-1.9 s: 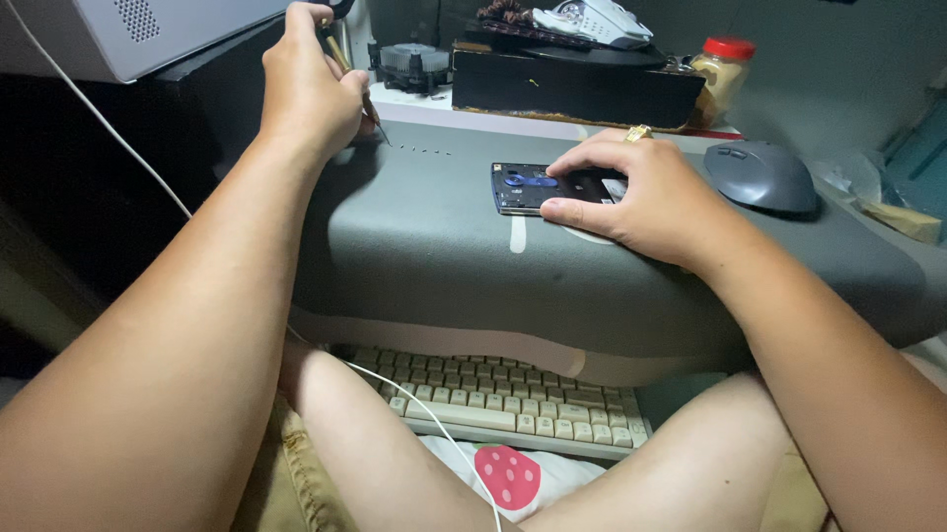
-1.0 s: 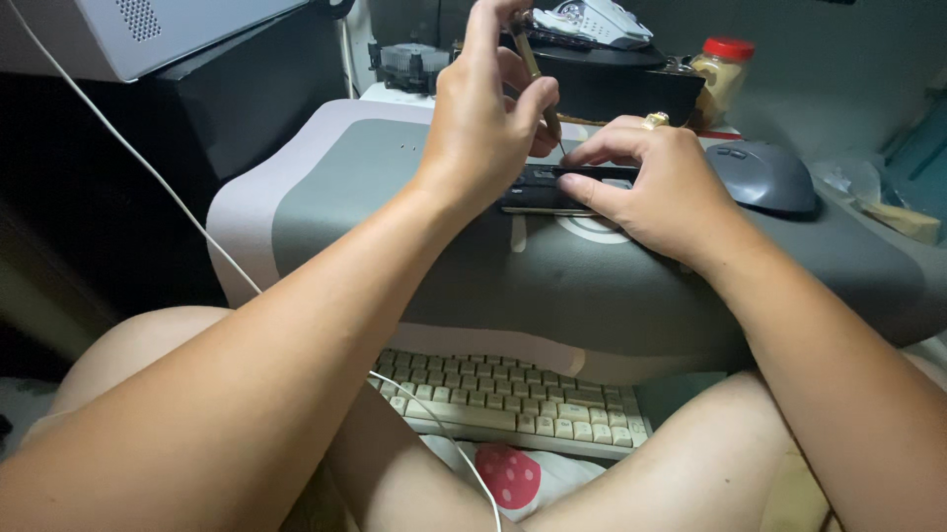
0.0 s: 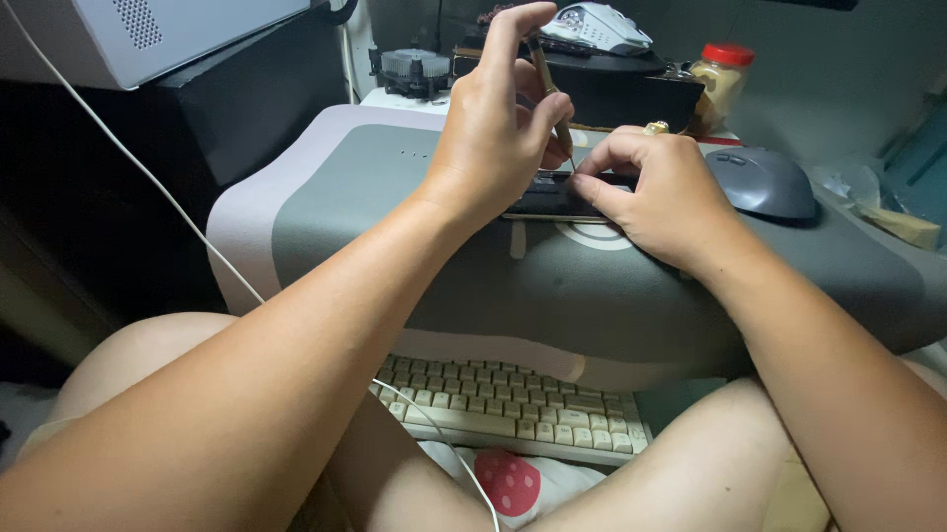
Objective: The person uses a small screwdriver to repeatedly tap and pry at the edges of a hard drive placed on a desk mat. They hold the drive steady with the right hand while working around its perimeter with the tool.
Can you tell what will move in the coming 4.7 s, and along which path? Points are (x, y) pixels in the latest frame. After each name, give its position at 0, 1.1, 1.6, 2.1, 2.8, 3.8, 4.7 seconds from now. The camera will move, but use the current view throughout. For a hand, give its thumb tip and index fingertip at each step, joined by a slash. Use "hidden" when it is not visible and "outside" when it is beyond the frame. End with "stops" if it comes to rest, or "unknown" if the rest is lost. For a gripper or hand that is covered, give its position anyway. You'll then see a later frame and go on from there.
gold precision screwdriver: (549, 93) (548, 102) (563, 111) (579, 112) stops
left hand: (556, 105)/(554, 16) (559, 109)/(561, 27) (573, 123)/(581, 43) (601, 110)/(617, 38) (577, 113)/(625, 43) (569, 123)/(630, 41) (567, 131)/(633, 46)
right hand: (577, 183)/(580, 184) (568, 212)/(566, 196) (570, 198)/(562, 186) stops

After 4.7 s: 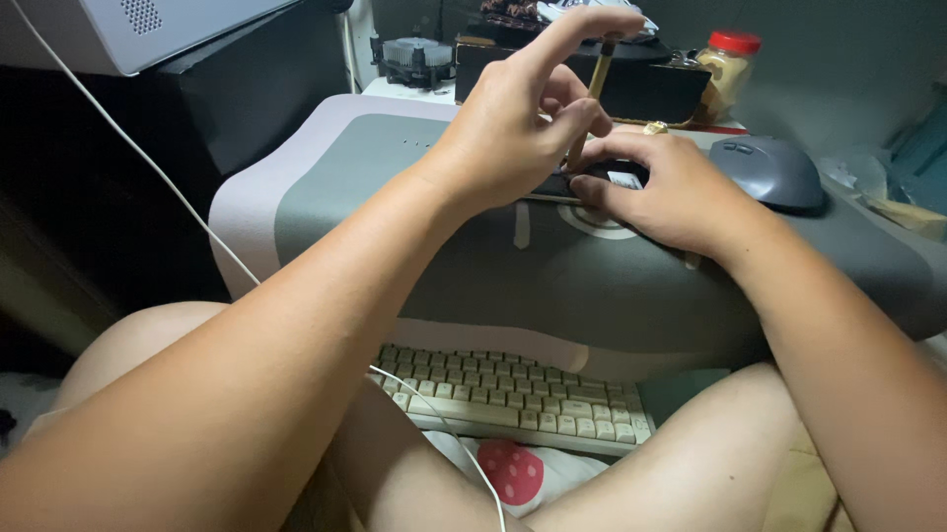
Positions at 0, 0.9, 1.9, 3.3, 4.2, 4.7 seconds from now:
gold precision screwdriver: (590, 100) (578, 96) (358, 53) (489, 109) stops
black phone-like device with back cover off: (570, 182) (570, 181) (562, 184) (548, 193) stops
left hand: (571, 117)/(639, 28) (578, 111)/(610, 18) (358, 40)/outside (502, 92)/(463, 61) (502, 94)/(462, 63) (503, 90)/(469, 55)
right hand: (577, 187)/(569, 175) (572, 185)/(567, 177) (564, 204)/(553, 169) (547, 208)/(538, 171) stops

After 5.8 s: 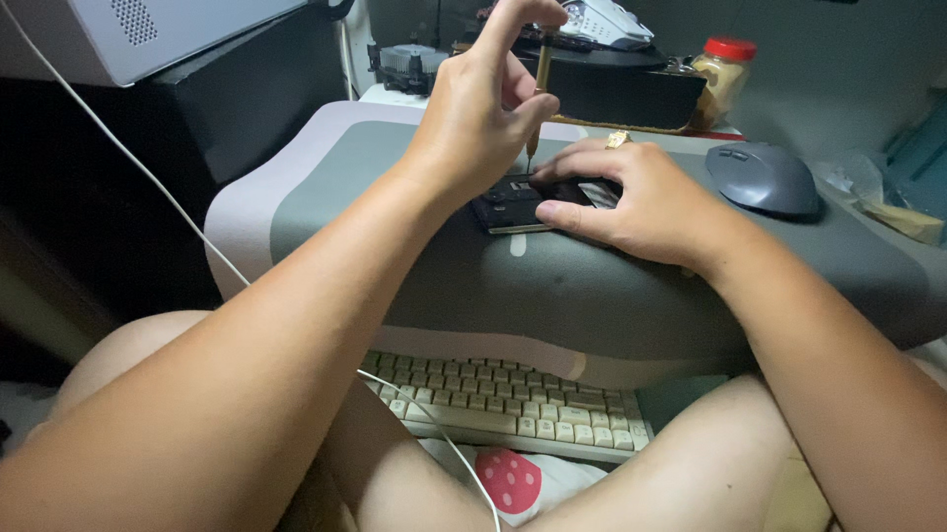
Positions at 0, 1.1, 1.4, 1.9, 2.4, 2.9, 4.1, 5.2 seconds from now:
gold precision screwdriver: (539, 98) (536, 100) (535, 98) (487, 51) (367, 80) (372, 77) (513, 108) (523, 84)
black phone-like device with back cover off: (542, 201) (542, 201) (543, 201) (550, 199) (586, 194) (576, 188) (564, 200) (566, 198)
left hand: (544, 109)/(566, 24) (552, 111)/(563, 26) (549, 109)/(560, 24) (497, 55)/(477, 60) (369, 73)/(339, 23) (375, 71)/(346, 21) (509, 94)/(479, 51) (532, 73)/(508, 18)
right hand: (542, 214)/(530, 189) (542, 213)/(530, 187) (541, 214)/(530, 187) (565, 226)/(545, 175) (592, 185)/(611, 157) (618, 183)/(601, 159) (543, 164)/(551, 172) (540, 184)/(553, 154)

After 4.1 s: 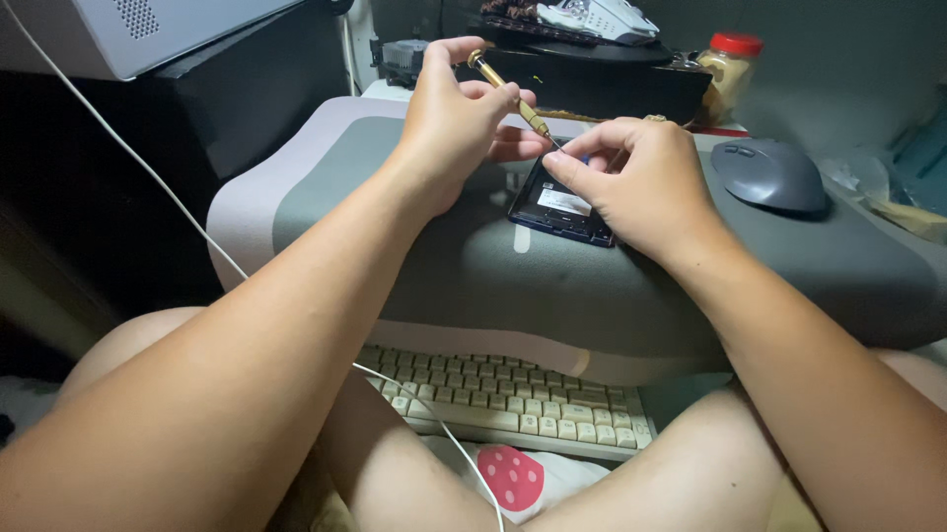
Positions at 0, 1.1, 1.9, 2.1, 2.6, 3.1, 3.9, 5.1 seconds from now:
gold precision screwdriver: (518, 103) (528, 79) (506, 94) (508, 93) (516, 95) (532, 96) stops
black phone-like device with back cover off: (568, 197) (570, 194) (572, 175) stops
left hand: (513, 89)/(483, 46) (537, 68)/(514, 11) (509, 72)/(503, 20) (512, 67)/(504, 24) (520, 83)/(529, 17) (547, 85)/(552, 18) (549, 107)/(573, 21) (528, 93)/(564, 17)
right hand: (548, 161)/(555, 168) (545, 181)/(558, 150) (546, 208)/(549, 171) (546, 205)/(547, 173) (546, 205)/(537, 173) stops

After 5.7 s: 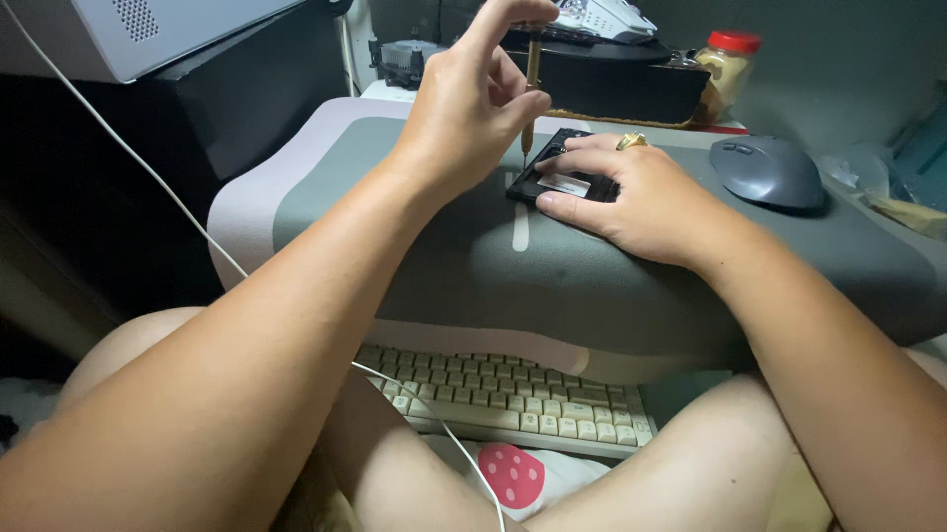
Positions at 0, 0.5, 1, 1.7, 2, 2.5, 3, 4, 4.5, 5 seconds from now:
gold precision screwdriver: (531, 96) (533, 95) (376, 68) (385, 83) (456, 76) (524, 93) (529, 89) (505, 82) (512, 89) (523, 91)
left hand: (531, 104)/(557, 19) (530, 121)/(561, 23) (382, 69)/(347, 13) (389, 89)/(359, 26) (467, 73)/(426, 21) (539, 95)/(504, 24) (540, 95)/(512, 16) (511, 81)/(496, 26) (514, 91)/(523, 18) (539, 62)/(536, 24)
right hand: (542, 202)/(534, 177) (544, 202)/(535, 174) (578, 221)/(560, 184) (552, 215)/(575, 203) (542, 179)/(552, 162) (557, 168)/(565, 176) (566, 170)/(569, 181) (560, 208)/(544, 183) stops

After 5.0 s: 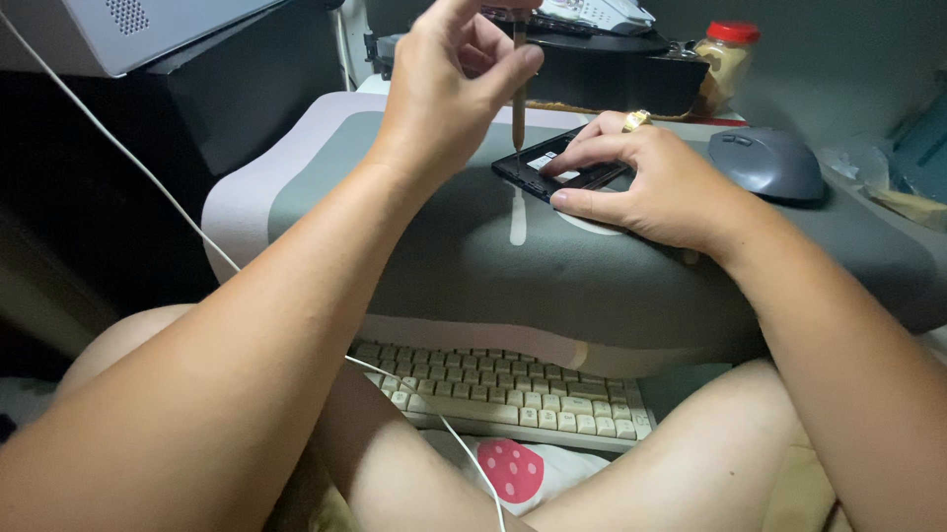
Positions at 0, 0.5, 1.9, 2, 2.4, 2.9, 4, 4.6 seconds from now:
gold precision screwdriver: (519, 83) (525, 82) (522, 81) (522, 81) (524, 83) (519, 84) (375, 71) (393, 64)
left hand: (534, 54)/(532, 14) (525, 37)/outside (534, 36)/(543, 2) (546, 43)/(545, 2) (544, 49)/(551, 2) (552, 45)/(556, 10) (379, 65)/(353, 13) (400, 57)/(371, 9)
right hand: (557, 203)/(543, 176) (556, 201)/(542, 177) (557, 202)/(544, 178) (555, 202)/(543, 178) (555, 202)/(544, 177) (557, 201)/(543, 179) (549, 197)/(510, 177) (557, 175)/(545, 154)

